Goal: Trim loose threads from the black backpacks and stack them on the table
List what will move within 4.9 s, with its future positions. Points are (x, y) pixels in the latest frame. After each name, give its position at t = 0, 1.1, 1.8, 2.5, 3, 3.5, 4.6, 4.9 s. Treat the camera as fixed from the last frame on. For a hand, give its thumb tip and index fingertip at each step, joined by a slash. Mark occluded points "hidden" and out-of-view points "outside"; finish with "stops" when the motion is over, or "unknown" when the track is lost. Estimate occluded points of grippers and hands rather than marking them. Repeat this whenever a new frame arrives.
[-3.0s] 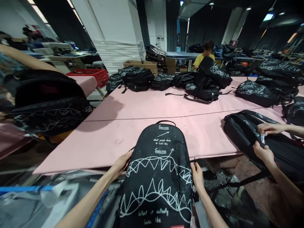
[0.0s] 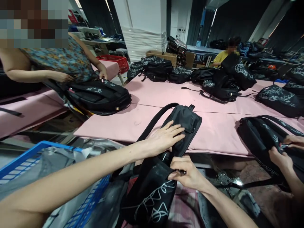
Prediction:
black backpack with white scribbles: (161, 166) (158, 159) (161, 159) (153, 157) (138, 156) (162, 152) (153, 163) (154, 162)
small thread snips: (181, 172) (166, 188) (166, 196) (183, 171) (176, 176) (169, 181) (163, 173) (164, 173)
left hand: (174, 147)/(184, 138) (144, 184)/(146, 185) (154, 165)/(151, 167) (145, 161)/(147, 163) unknown
right hand: (166, 177)/(171, 179) (161, 189)/(160, 191) (165, 187)/(164, 190) (178, 163)/(173, 156) (172, 151)/(167, 152) (167, 179)/(167, 159) (164, 174)/(159, 169) (165, 173)/(158, 174)

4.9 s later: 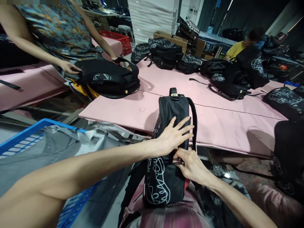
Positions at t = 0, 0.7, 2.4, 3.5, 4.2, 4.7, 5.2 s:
black backpack with white scribbles: (169, 151) (173, 148) (205, 118) (207, 121) (213, 126) (208, 122) (200, 120)
small thread snips: (179, 162) (188, 177) hidden (264, 97) (268, 98) (265, 96) (263, 95)
left hand: (180, 142)/(193, 137) (168, 173)/(168, 172) (187, 123)/(192, 103) (199, 128)/(209, 112) (227, 107)/(231, 104) (213, 92)/(208, 100) (219, 66)/(200, 90)
right hand: (180, 163)/(174, 163) (187, 174)/(181, 172) unknown

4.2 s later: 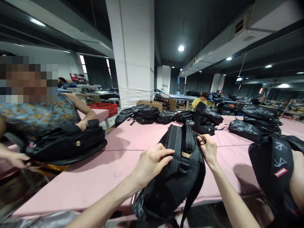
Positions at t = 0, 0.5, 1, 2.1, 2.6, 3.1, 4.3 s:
black backpack with white scribbles: (171, 172) (167, 170) (163, 170) (165, 165) (163, 164) (160, 167) (161, 163)
small thread snips: (202, 140) (198, 140) (196, 140) (195, 140) (184, 128) (177, 128) (200, 146)
left hand: (170, 156)/(174, 153) (161, 148)/(160, 153) (153, 139)/(150, 151) (180, 152)/(175, 141) (177, 159)/(173, 145) (180, 174)/(171, 155) (174, 137)/(163, 146)
right hand: (199, 137)/(198, 140) (193, 137)/(194, 141) (191, 137)/(191, 141) (190, 138)/(192, 143) (179, 128)/(179, 130) (171, 132)/(168, 129) (191, 143)/(194, 149)

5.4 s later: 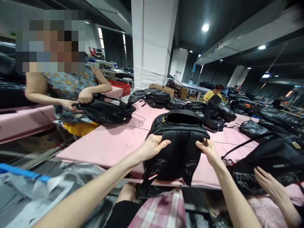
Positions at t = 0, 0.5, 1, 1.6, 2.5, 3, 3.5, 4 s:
black backpack with white scribbles: (175, 149) (174, 151) (171, 150) (171, 150) (170, 149) (175, 145) (179, 173) (165, 177)
small thread snips: (205, 142) (181, 140) (191, 141) (183, 135) (182, 134) (208, 164) (212, 136) (184, 169)
right hand: (196, 142)/(202, 147) (184, 134)/(178, 132) (186, 135)/(184, 143) (184, 136)/(185, 133) (182, 134)/(184, 133) (199, 160)/(202, 159) (203, 135)/(198, 136) (180, 169)/(182, 173)

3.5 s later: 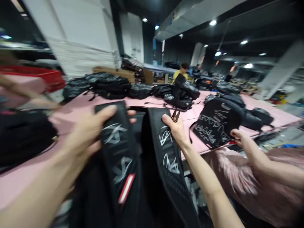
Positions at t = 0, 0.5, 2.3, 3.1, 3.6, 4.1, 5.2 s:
black backpack with white scribbles: (140, 174) (140, 172) (149, 157) (144, 169) (140, 168) (133, 173) (135, 173)
small thread snips: (175, 117) (160, 155) (174, 135) (175, 139) (170, 141) (129, 154) (124, 181)
right hand: (164, 119)/(161, 121) (155, 157)/(158, 159) (172, 135)/(167, 138) (171, 139)/(170, 142) (163, 141)/(166, 136) (118, 157)/(123, 159) (126, 185)/(125, 178)

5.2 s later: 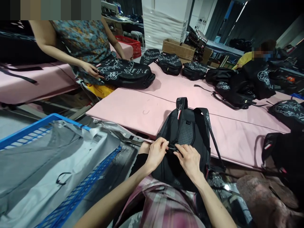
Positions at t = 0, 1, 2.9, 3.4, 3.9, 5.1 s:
small thread snips: (175, 149) (187, 138) (215, 174) (218, 192) (221, 218) (204, 199)
left hand: (168, 142)/(167, 146) (175, 157)/(174, 153) (154, 159)/(153, 157) unknown
right hand: (175, 153)/(175, 147) (178, 139)/(179, 141) (211, 169)/(210, 172) unknown

